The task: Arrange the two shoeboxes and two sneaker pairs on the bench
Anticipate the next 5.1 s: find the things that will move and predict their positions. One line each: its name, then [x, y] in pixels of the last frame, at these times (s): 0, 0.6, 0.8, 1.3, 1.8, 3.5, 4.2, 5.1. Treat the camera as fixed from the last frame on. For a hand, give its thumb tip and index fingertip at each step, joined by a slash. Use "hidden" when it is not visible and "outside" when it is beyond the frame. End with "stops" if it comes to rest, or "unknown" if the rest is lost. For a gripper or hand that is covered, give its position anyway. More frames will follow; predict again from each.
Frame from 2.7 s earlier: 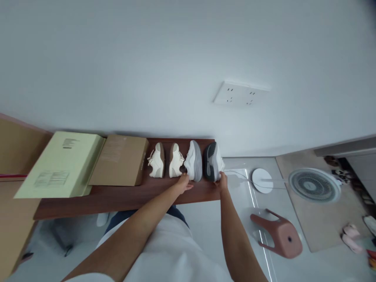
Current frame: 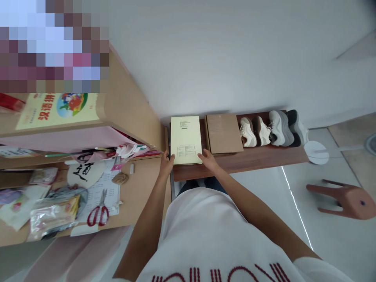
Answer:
pale yellow shoebox: [186, 140] [186, 140] [186, 140] [186, 140] [187, 141] [193, 137] [184, 133] [187, 139]
left hand: [173, 154]/[167, 151] [176, 152]/[173, 150] [177, 152]/[173, 150] [177, 151]/[176, 149] [170, 150]/[172, 149] [183, 149]/[186, 151] [175, 150]/[171, 146] [179, 153]/[173, 148]
right hand: [198, 154]/[203, 149] [195, 152]/[200, 147] [196, 152]/[201, 149] [195, 151]/[198, 149] [198, 150]/[198, 150] [195, 153]/[202, 142] [196, 150]/[200, 137] [195, 154]/[198, 147]

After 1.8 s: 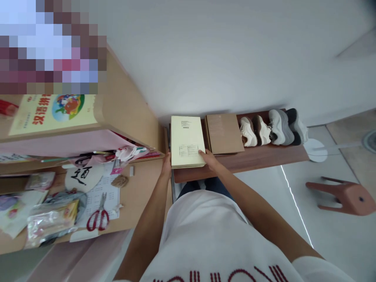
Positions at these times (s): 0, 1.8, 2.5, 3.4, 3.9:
pale yellow shoebox: [187, 142] [193, 137] [184, 134] [187, 140] [186, 139]
left hand: [170, 152]/[172, 150] [183, 150]/[186, 152] [175, 152]/[171, 147] [179, 154]/[173, 149] [179, 150]/[168, 144]
right hand: [198, 151]/[198, 150] [196, 154]/[203, 143] [197, 151]/[200, 138] [196, 154]/[198, 147] [200, 149]/[207, 136]

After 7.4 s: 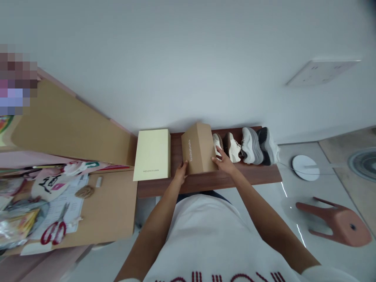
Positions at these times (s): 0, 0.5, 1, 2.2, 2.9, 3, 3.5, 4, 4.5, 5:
brown cardboard shoebox: [198, 148] [192, 145] [188, 148] stops
small cream sneaker: [218, 146] [218, 146] [218, 146] [218, 146] [216, 148] [216, 148] [217, 149] [213, 143] [210, 141] [209, 143]
small cream sneaker: [233, 148] [233, 148] [233, 148] [233, 148] [233, 147] [233, 147] [230, 148] [230, 141] [224, 139] [222, 141]
left hand: [186, 160]/[185, 161] [176, 157]/[175, 154] unknown
right hand: [211, 158]/[215, 146] [203, 156]/[205, 146] [196, 155]/[198, 149] [228, 142]/[235, 136] [240, 151]/[239, 148] [238, 152]/[235, 150] [232, 162]/[233, 160] [231, 154]/[231, 152] [224, 153]/[224, 151] [223, 154]/[223, 152]

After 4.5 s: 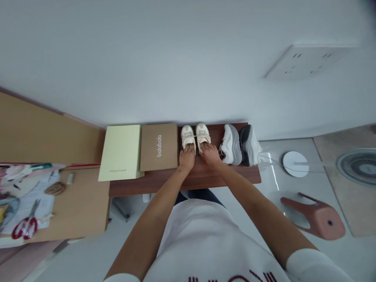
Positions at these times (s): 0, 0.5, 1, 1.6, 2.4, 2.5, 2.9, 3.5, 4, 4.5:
light gray sneaker: [231, 144] [231, 144] [230, 139] [229, 143] [225, 138] [225, 138] [226, 138] [226, 143] stops
light gray sneaker: [250, 145] [250, 145] [250, 145] [247, 141] [244, 136] [244, 136] [244, 139] [244, 142] stops
left hand: [193, 155]/[194, 153] [192, 158]/[192, 153] [213, 158]/[213, 152] [228, 164]/[224, 159] [233, 159]/[231, 155] [233, 158]/[232, 155] [237, 159]/[235, 155] [196, 180]/[195, 182] [123, 201]/[130, 205] [99, 173]/[109, 174]
right hand: [201, 153]/[202, 151] [199, 155]/[200, 152] [224, 150]/[225, 149] unknown

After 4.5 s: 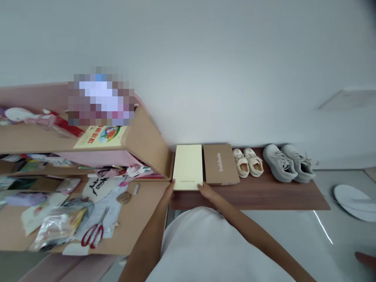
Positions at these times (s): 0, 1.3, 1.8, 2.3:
left hand: [175, 179]/[178, 182] [180, 184]/[170, 178] unknown
right hand: [197, 184]/[196, 184] [193, 194]/[194, 185] [237, 174]/[237, 170] [235, 174]/[227, 180]

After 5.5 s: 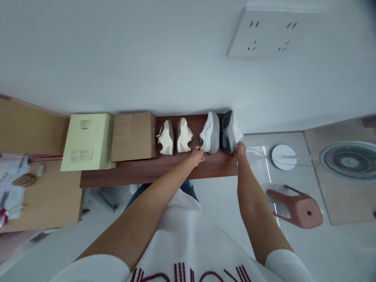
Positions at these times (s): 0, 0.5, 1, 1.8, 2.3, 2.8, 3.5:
pale yellow shoebox: [87, 142] [87, 142] [87, 142] [87, 142] [88, 144] [101, 142] [109, 141]
left hand: [205, 152]/[201, 146] [210, 191]/[219, 181] [134, 264]/[149, 223] [34, 195]/[48, 178] [44, 175]/[46, 162] [63, 166]/[62, 156] [77, 158]/[81, 154]
right hand: [238, 143]/[236, 144] [239, 153]/[244, 151] [164, 168]/[162, 164] [80, 181]/[91, 168] [68, 174]/[94, 155] [86, 165]/[108, 152] [96, 160]/[111, 151]

